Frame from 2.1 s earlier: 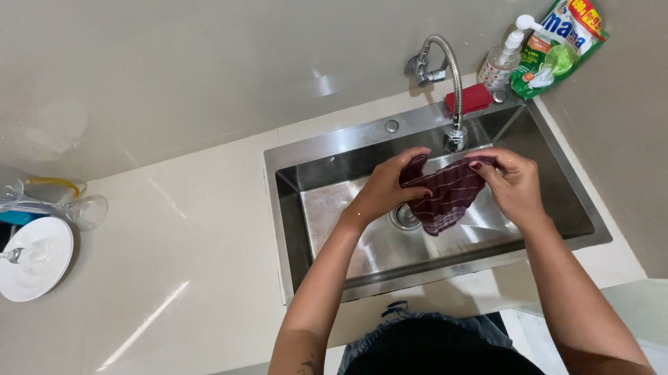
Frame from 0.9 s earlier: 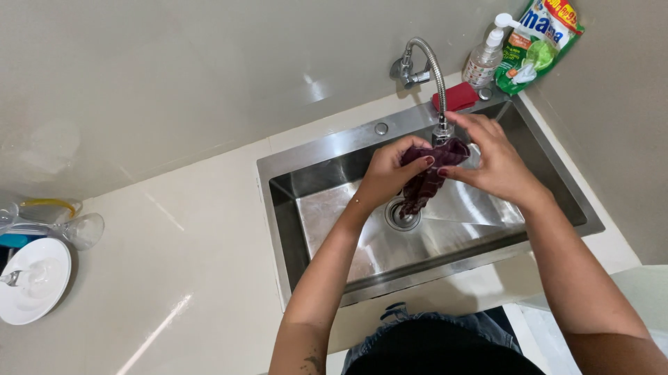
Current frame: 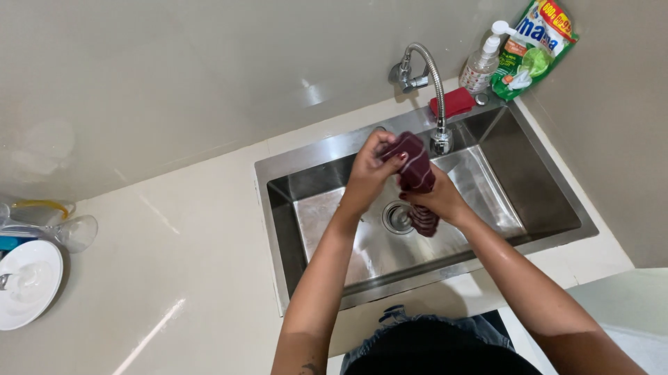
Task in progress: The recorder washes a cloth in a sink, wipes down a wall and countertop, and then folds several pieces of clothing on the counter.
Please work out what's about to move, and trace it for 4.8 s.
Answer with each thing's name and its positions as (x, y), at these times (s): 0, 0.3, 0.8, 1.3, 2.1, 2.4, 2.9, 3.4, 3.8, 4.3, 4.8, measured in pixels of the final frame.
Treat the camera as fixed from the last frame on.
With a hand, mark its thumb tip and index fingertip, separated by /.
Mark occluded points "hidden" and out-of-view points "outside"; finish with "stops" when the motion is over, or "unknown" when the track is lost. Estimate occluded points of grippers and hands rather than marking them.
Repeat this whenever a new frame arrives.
maroon striped cloth: (415, 175) (412, 204) (419, 206) (398, 215) (406, 197) (408, 192) (417, 211) (395, 187) (402, 186) (404, 218) (396, 204)
left hand: (403, 157)/(396, 143) (410, 226)/(401, 159) (422, 222)/(413, 186) (402, 229)/(413, 236) (405, 191)/(407, 181) (399, 202)/(399, 188) (430, 225)/(426, 226) (406, 195)/(402, 198) (408, 199)/(404, 200) (420, 229)/(415, 228) (410, 204)/(406, 203)
right hand: (403, 199)/(404, 172) (408, 214)/(410, 198) (415, 197)/(414, 176) (419, 215)/(392, 203) (405, 210)/(412, 207) (402, 194)/(407, 201) (400, 167)/(420, 189) (381, 157)/(386, 177) (398, 149)/(396, 165) (377, 189)/(396, 205) (378, 182)/(385, 189)

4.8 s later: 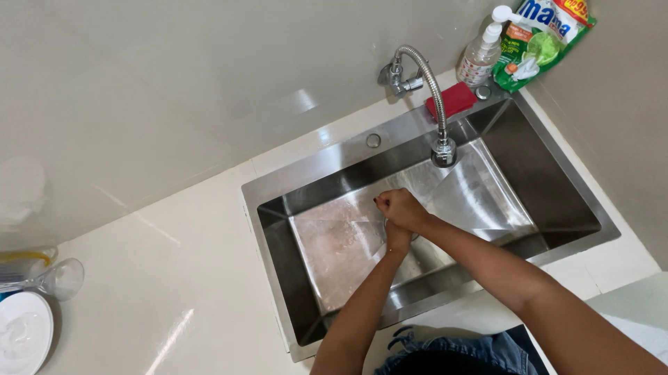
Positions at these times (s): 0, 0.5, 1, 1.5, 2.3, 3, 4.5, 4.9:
maroon striped cloth: (399, 221) (398, 219) (402, 232) (398, 264) (405, 269) (381, 288) (265, 163) (333, 130)
left hand: (413, 216)/(409, 214) (409, 218)/(409, 220) (411, 246)/(400, 234) (374, 255)/(394, 260) (378, 254)/(370, 244) (366, 279)/(364, 266) (271, 259)/(256, 247) (275, 260)/(259, 248)
right hand: (377, 203)/(385, 209) (376, 198)/(384, 206) (396, 206)/(397, 214) (411, 253)/(404, 244) (418, 260)/(404, 254) (377, 273)/(370, 267) (264, 184)/(263, 165) (338, 122)/(342, 110)

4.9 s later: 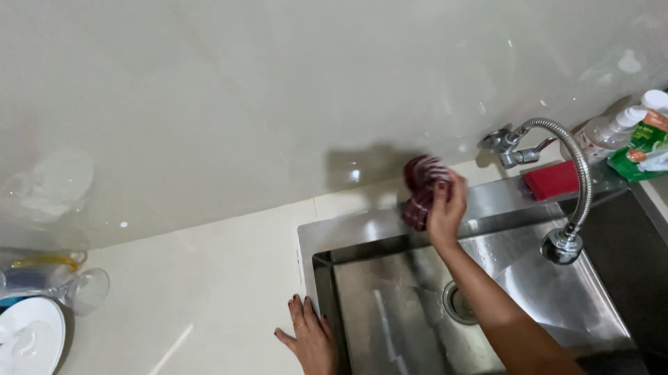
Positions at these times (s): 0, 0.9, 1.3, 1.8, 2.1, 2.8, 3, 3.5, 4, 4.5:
maroon striped cloth: (424, 190) (454, 137) outside outside outside outside outside outside outside outside
right hand: (433, 183)/(438, 169) (437, 139)/(461, 128) (486, 4)/outside outside outside outside outside unknown

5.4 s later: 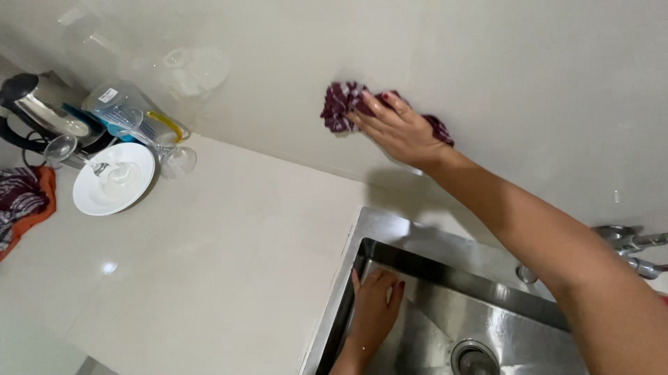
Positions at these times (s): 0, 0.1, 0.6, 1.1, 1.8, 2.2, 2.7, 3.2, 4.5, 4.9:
maroon striped cloth: (367, 110) (369, 140) (441, 205) (458, 280) (423, 217) (475, 256) (577, 287) (361, 325) outside outside
red sponge: (651, 300) (651, 300) (651, 300) (651, 300) (651, 300) (659, 300) (654, 278) stops
left hand: (401, 283)/(400, 287) (392, 289)/(392, 294) (392, 296)/(392, 300) (456, 267)/(454, 263) (424, 217)/(417, 203) (475, 242)/(468, 242) (596, 305)/(599, 282) (378, 327)/(374, 310) outside outside
right hand: (372, 130)/(354, 112) (377, 153)/(358, 143) (428, 219)/(419, 204) (478, 327)/(486, 297) outside/(573, 374) (656, 322)/(665, 288) (653, 300)/outside (642, 361)/outside outside outside

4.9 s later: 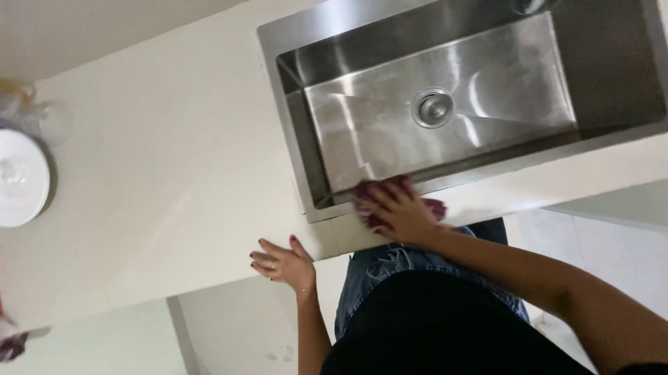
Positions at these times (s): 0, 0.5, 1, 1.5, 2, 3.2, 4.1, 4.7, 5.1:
maroon striped cloth: (390, 202) (576, 144) (648, 134) outside outside (660, 150) (660, 152) (652, 153) (652, 153)
left hand: (294, 238)/(261, 241) (291, 237)/(261, 242) (280, 239)/(252, 245) (328, 202)/(307, 190) (498, 156)/(502, 128) outside outside outside outside
right hand: (376, 229)/(366, 199) (550, 156)/(570, 130) (619, 150)/(651, 126) (643, 145)/outside outside (615, 151)/(647, 134) (611, 156)/(641, 138) (606, 159)/(634, 141) (607, 157)/(633, 141)

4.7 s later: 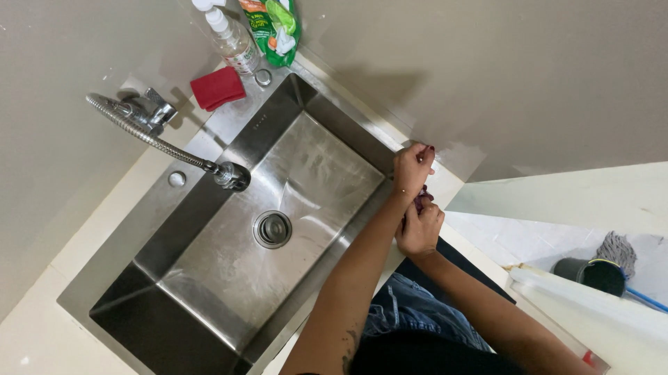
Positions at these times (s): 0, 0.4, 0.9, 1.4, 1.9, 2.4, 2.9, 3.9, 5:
maroon striped cloth: (423, 201) (423, 201) (422, 200) (421, 198) (420, 196) (421, 169) (420, 170) (405, 197) outside
left hand: (432, 149)/(431, 153) (432, 150)/(432, 153) (434, 149)/(433, 153) (434, 150)/(433, 153) (423, 150)/(422, 150) (443, 184)/(426, 148) (439, 186)/(425, 151) (258, 259)/(292, 225) outside
right hand: (399, 220)/(405, 199) (399, 218)/(405, 199) (400, 219)/(405, 200) (399, 217)/(406, 196) (400, 215)/(406, 194) (446, 203)/(455, 174) (439, 212)/(449, 183) (396, 216)/(405, 185) outside

